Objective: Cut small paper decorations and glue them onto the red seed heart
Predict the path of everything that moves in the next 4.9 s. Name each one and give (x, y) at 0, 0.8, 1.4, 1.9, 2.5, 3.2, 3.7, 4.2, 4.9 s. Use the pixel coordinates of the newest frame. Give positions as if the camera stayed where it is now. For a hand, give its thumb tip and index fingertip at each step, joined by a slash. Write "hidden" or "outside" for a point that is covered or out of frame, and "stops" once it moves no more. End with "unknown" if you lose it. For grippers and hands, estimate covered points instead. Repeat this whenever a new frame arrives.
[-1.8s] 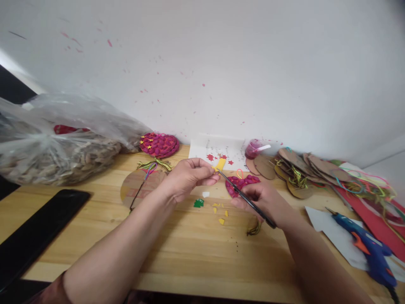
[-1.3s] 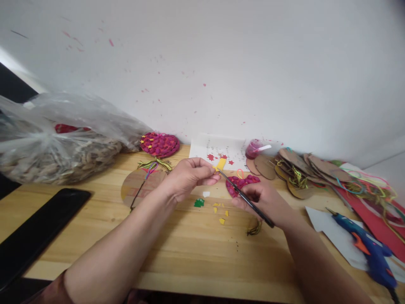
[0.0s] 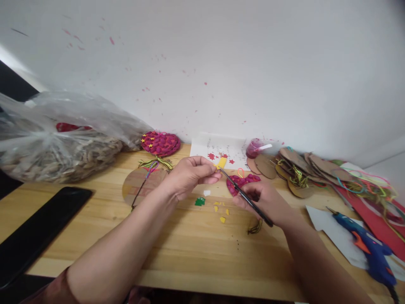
black scissors: (244, 195) (244, 196) (243, 196) (243, 196) (244, 197) (243, 196) (244, 187) (259, 178) (262, 177)
small yellow paper star cutout: (218, 166) (218, 167) (217, 167) (218, 168) (218, 168) (217, 168) (218, 166) (239, 187) (241, 186)
left hand: (218, 168)/(212, 169) (220, 168)/(212, 169) (219, 168)/(212, 168) (217, 168)/(212, 169) (217, 168)/(213, 168) (217, 168)/(212, 168) (219, 165)/(212, 167) (223, 190)/(242, 191) (228, 187)/(241, 182)
right hand: (231, 200)/(244, 206) (231, 201)/(246, 207) (230, 201)/(248, 206) (230, 202)/(250, 204) (230, 203)/(251, 206) (232, 201)/(252, 205) (231, 195)/(244, 200) (248, 183)/(241, 195) (244, 187)/(245, 193)

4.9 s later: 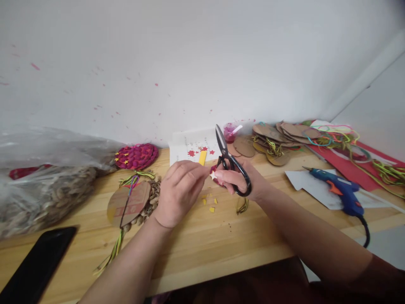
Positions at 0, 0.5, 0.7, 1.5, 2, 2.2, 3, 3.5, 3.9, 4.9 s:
black scissors: (230, 160) (229, 162) (228, 164) (226, 162) (227, 162) (225, 164) (222, 167) (221, 172) (218, 182) (217, 184)
small yellow paper star cutout: (213, 175) (211, 171) (210, 173) (212, 174) (211, 175) (210, 177) (209, 181) (194, 161) (182, 155) (183, 157)
left hand: (202, 179)/(211, 171) (210, 175)/(208, 174) (212, 177)/(208, 178) (203, 181)/(208, 178) (203, 178)/(209, 173) (205, 172)/(207, 173) (209, 181)/(207, 183) (192, 161)/(190, 166) (180, 156)/(180, 161) (183, 156)/(182, 163)
right hand: (215, 175)/(220, 179) (212, 176)/(218, 178) (210, 178)/(217, 181) (212, 171)/(219, 182) (212, 176)/(220, 180) (211, 178)/(217, 179) (209, 180)/(216, 182) (207, 182)/(218, 186) (206, 191)/(222, 190) (205, 191)/(219, 191)

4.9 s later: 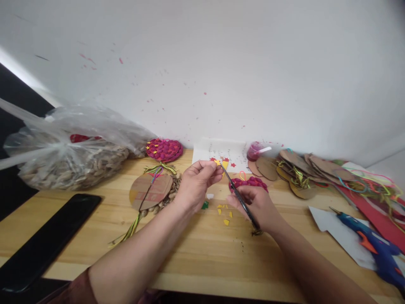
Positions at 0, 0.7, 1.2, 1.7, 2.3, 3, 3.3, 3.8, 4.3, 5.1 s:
black scissors: (239, 198) (239, 196) (239, 196) (239, 196) (238, 196) (238, 194) (249, 181) (297, 190) (274, 174) (282, 178)
small yellow paper star cutout: (218, 163) (218, 162) (219, 163) (219, 163) (218, 163) (219, 163) (218, 164) (220, 172) (226, 176) (231, 181)
left hand: (218, 162)/(214, 168) (219, 163)/(214, 168) (219, 163)/(214, 168) (219, 164)/(214, 169) (219, 164)/(214, 169) (219, 163)/(213, 168) (219, 163)/(211, 168) (223, 172)/(214, 171) (228, 178)/(223, 172) (228, 184)/(232, 175)
right hand: (226, 201)/(240, 206) (226, 202)/(240, 207) (226, 202)/(241, 208) (225, 201)/(241, 207) (226, 201)/(242, 207) (227, 198)/(242, 206) (240, 187)/(251, 194) (296, 196)/(305, 207) (277, 179)/(279, 176) (234, 180)/(235, 187)

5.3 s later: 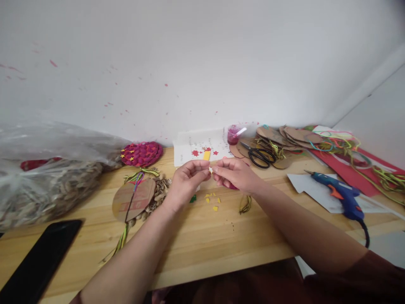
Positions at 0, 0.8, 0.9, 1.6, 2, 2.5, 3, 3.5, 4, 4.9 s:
small white paper star: (211, 170) (210, 174) (210, 174) (219, 161) (219, 149) (218, 147) hidden hidden hidden hidden
left hand: (210, 172)/(209, 165) (212, 172)/(209, 169) (213, 172)/(209, 169) (211, 172)/(207, 168) (205, 168)/(203, 165) (205, 168)/(201, 165) (212, 173)/(208, 168) (216, 174)/(211, 170) (214, 175)/(211, 177) (214, 175)/(212, 177)
right hand: (211, 168)/(216, 175) (210, 170)/(213, 173) (209, 172)/(213, 173) (220, 159)/(223, 162) (220, 150)/(221, 151) (218, 147)/(218, 150) (220, 173)/(220, 174) (213, 176)/(217, 178) (215, 176)/(216, 177) (217, 175)/(218, 177)

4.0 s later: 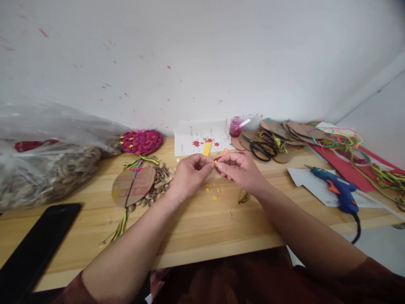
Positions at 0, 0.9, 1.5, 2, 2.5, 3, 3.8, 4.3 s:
right hand: (216, 165)/(218, 167) (218, 165)/(220, 167) (219, 168)/(221, 170) (221, 167)/(224, 174) (221, 164)/(223, 170) (221, 163)/(222, 167) (221, 163)/(221, 165) (223, 165)/(226, 172)

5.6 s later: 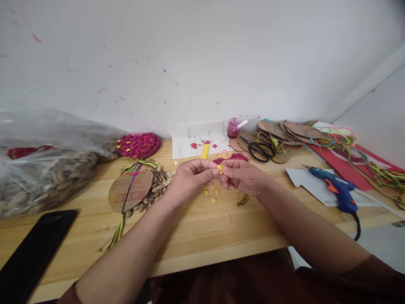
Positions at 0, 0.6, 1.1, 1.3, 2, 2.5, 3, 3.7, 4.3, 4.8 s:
small yellow paper star cutout: (220, 169) (212, 165) (217, 165) (218, 167) (212, 166) (216, 166) stops
right hand: (221, 169)/(224, 175) (219, 169)/(215, 169) (219, 166)/(222, 170) (222, 169)/(224, 170) (218, 170)/(218, 171) (219, 164)/(222, 173) (217, 167)/(218, 169) stops

